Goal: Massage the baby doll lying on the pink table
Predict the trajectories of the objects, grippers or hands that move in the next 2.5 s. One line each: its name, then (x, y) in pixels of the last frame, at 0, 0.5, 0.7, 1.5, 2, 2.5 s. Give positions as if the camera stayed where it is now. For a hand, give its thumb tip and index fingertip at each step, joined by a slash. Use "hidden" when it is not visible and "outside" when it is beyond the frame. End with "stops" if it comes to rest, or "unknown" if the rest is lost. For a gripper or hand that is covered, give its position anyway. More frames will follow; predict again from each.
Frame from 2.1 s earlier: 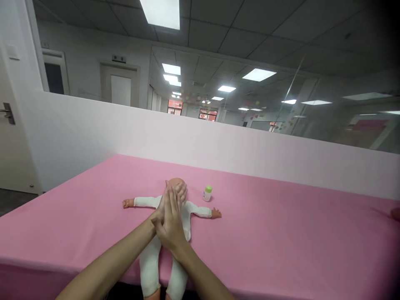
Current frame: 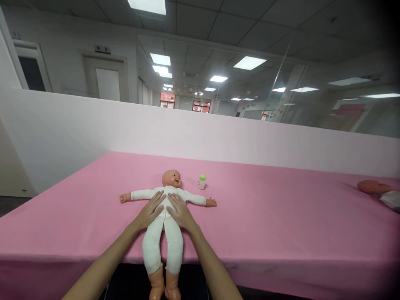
left hand: (163, 207)/(166, 195) (157, 199)/(159, 194) (158, 201)/(162, 195) (160, 201)/(157, 193) (170, 212)/(171, 197) (169, 197)/(163, 189)
right hand: (167, 207)/(167, 195) (180, 201)/(181, 194) (177, 204)/(176, 195) (178, 202)/(183, 194) (169, 210)/(167, 197) (174, 197)/(179, 190)

